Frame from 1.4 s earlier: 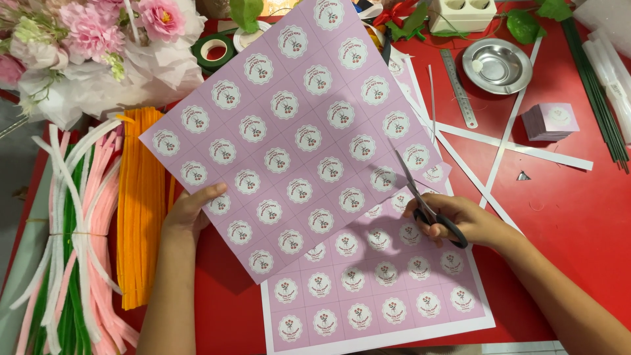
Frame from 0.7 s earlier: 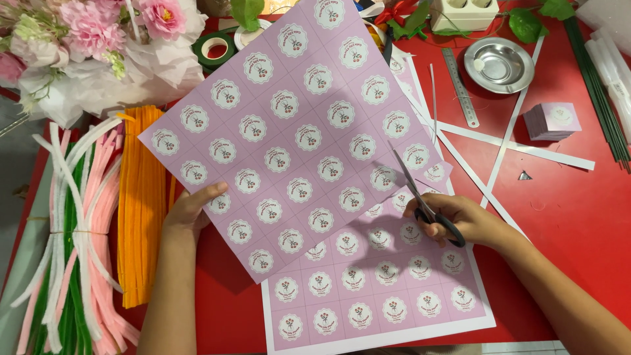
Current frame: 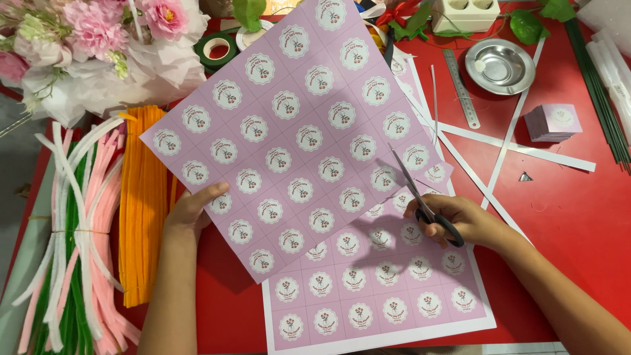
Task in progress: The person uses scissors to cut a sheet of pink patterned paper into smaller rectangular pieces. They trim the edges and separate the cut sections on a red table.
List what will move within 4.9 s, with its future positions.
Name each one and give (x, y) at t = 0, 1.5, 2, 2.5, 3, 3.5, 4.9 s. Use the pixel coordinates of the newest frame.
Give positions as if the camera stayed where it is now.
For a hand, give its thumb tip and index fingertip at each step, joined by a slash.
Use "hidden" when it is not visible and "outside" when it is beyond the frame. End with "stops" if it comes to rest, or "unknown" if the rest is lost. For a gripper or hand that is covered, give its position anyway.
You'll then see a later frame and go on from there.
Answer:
pink patterned label sheet: (294, 144) (294, 145) (299, 148) (304, 149) stops
left hand: (211, 190)/(215, 162) (213, 188)/(218, 161) (212, 196)/(220, 175) (222, 194)/(231, 170) (220, 200)/(231, 183) (229, 197)/(241, 181) (231, 198)/(243, 179)
right hand: (424, 234)/(407, 214) (421, 233)/(408, 215) (431, 249)/(409, 217) (450, 244)/(410, 218) (461, 225)/(410, 221) (437, 229)/(410, 209) (431, 226)/(413, 209)

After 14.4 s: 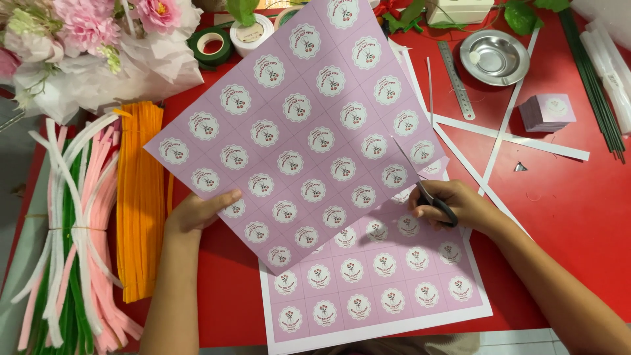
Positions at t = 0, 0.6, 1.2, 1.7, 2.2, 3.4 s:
pink patterned label sheet: (304, 146) (306, 144) (310, 153) (314, 161) stops
black-handled scissors: (425, 192) (431, 204) (439, 197) (436, 190) (435, 186) (432, 185)
left hand: (224, 199)/(234, 181) (221, 195)/(228, 173) (223, 207)/(232, 186) (245, 210)/(245, 183) (246, 211)/(244, 186) (250, 205)/(251, 179)
right hand: (412, 215)/(412, 210) (429, 231)/(419, 210) (439, 212)/(422, 208) (435, 197)/(419, 185) (436, 195)/(421, 184) (430, 199)/(430, 203)

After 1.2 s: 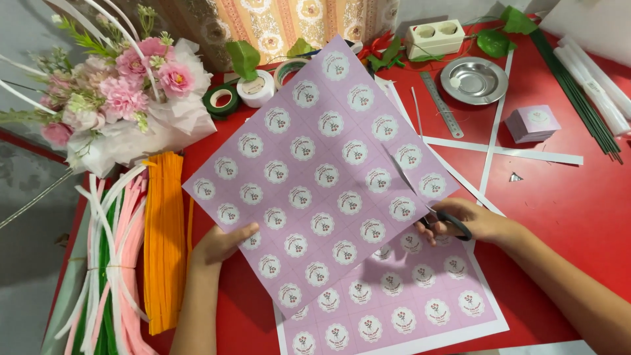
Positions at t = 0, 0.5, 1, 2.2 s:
left hand: (238, 240)/(246, 220) (257, 240)/(257, 216) (258, 242)/(256, 219) (260, 235)/(261, 212)
right hand: (433, 226)/(419, 225) (434, 214)/(418, 204) (434, 212)/(420, 203) (427, 215)/(428, 219)

